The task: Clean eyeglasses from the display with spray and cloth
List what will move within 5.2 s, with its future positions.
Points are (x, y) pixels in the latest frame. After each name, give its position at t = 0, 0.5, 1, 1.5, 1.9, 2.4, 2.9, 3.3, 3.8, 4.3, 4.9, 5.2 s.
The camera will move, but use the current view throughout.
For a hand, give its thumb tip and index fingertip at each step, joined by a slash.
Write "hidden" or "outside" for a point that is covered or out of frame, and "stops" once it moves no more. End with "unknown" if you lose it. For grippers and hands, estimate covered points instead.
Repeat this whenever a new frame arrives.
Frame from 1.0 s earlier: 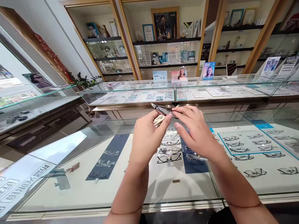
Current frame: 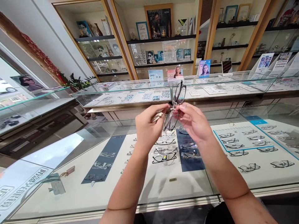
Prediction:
black thin-framed eyeglasses: (175, 106) (170, 115) (169, 118) (167, 125) (174, 116) (172, 113) (173, 115) (173, 118) (171, 118) (170, 115) (175, 111) (169, 113)
cream cleaning cloth: (157, 117) (148, 128) (143, 129) hidden (154, 133) (150, 147) (119, 135) (132, 138) (127, 145) stops
small white spray bottle: (144, 134) (144, 134) (144, 134) (144, 134) (144, 134) (144, 134) (144, 134) (144, 134) (144, 134) (144, 132) (148, 117) (138, 119)
left hand: (168, 111)/(168, 107) (169, 118)/(167, 115) (168, 118)/(164, 120) (147, 109)/(152, 106) (167, 127)/(172, 125) (171, 131)/(170, 132) (127, 125)/(129, 128) (136, 130)/(136, 133) (142, 125)/(137, 120) (150, 125)/(147, 128) (135, 99)/(157, 118) (122, 100)/(146, 122)
right hand: (178, 105)/(178, 110) (169, 115)/(173, 118) (168, 118)/(174, 121) (166, 131)/(171, 131) (174, 118)/(175, 120) (174, 112)/(173, 114) (174, 111)/(175, 117) (173, 119)/(174, 121) (171, 121)/(172, 120) (170, 116)/(174, 117) (173, 112)/(176, 114) (167, 115)/(172, 117)

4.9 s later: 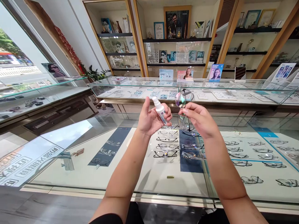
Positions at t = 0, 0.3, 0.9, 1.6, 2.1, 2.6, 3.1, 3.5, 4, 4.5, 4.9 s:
black thin-framed eyeglasses: (183, 110) (177, 111) (175, 113) (171, 115) (177, 109) (177, 109) (172, 113) (175, 112) (175, 114) (184, 117) (185, 133)
small white spray bottle: (160, 110) (151, 111) (152, 112) (159, 114) (161, 114) (163, 114) (156, 110) (150, 112) (149, 120) stops
left hand: (149, 94)/(165, 113) (137, 93)/(155, 117) (151, 97)/(158, 115) (162, 103)/(160, 120) (169, 109)/(162, 123) (166, 105)/(161, 121) (157, 100)/(158, 115) (153, 113)/(150, 111) (154, 123)/(149, 120) (143, 135)/(137, 133) (140, 132)/(137, 130)
right hand: (181, 110)/(183, 112) (176, 112)/(180, 115) (172, 114)/(176, 117) (169, 117)/(173, 121) (177, 107)/(176, 111) (177, 107)/(176, 111) (172, 112)/(173, 116) (176, 109)/(177, 112) (177, 108)/(177, 112) (185, 111)/(186, 113) (186, 130)/(185, 131)

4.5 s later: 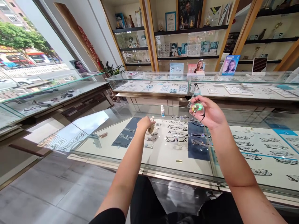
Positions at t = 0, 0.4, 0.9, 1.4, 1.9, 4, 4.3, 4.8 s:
black thin-framed eyeglasses: (196, 103) (195, 116) (196, 120) (197, 114) (203, 98) (197, 90) (196, 89) (199, 93)
cream cleaning cloth: (151, 124) (153, 125) (165, 125) (188, 124) (196, 121) (193, 105) (191, 104) (196, 112)
right hand: (197, 97)/(197, 100) (196, 112)/(196, 115) (197, 116)/(195, 118) (200, 110)/(198, 113) (205, 94)/(201, 99) (232, 117)/(219, 136) (219, 86)/(211, 103) (199, 92)/(195, 95)

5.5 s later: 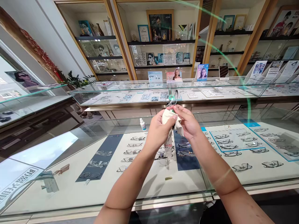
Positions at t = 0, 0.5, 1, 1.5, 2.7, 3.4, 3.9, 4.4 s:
black thin-framed eyeglasses: (172, 106) (171, 105) (172, 106) (171, 106) (168, 116) (169, 116) (168, 120) (169, 120)
cream cleaning cloth: (171, 124) (167, 124) (175, 132) (167, 132) (162, 125) (165, 124) (166, 130) (165, 127)
left hand: (179, 114)/(177, 112) (172, 111)/(173, 113) (178, 121)/(180, 118) (170, 108)/(174, 112) (165, 114)/(164, 112) (168, 116)/(167, 111) (162, 104)/(163, 116) (165, 106)/(164, 114)
right hand: (172, 106)/(170, 109) (171, 109)/(171, 113) (174, 106)/(173, 110) (171, 108)/(170, 111) (167, 116)/(169, 121) (168, 116)/(170, 121) (168, 117)/(168, 124) (168, 117)/(168, 124)

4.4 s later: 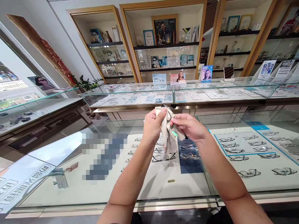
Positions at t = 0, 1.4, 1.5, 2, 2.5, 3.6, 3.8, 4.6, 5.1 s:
black thin-framed eyeglasses: (171, 122) (177, 118) (176, 120) (176, 122) (165, 108) (169, 104) stops
cream cleaning cloth: (167, 129) (152, 118) (153, 119) (151, 121) (134, 118) (142, 120) (142, 120) (142, 116) (142, 116)
left hand: (167, 108)/(167, 116) (171, 120)/(162, 100) (172, 123)/(165, 101) (174, 128)/(165, 107) (161, 112)/(142, 101) (164, 112)/(148, 101) (164, 112)/(149, 101) (162, 109)/(150, 100) (161, 109)/(150, 100)
right hand: (170, 119)/(170, 126) (178, 115)/(181, 122) (177, 117)/(180, 124) (180, 114)/(181, 125) (181, 117)/(187, 102) (185, 111)/(188, 97) stops

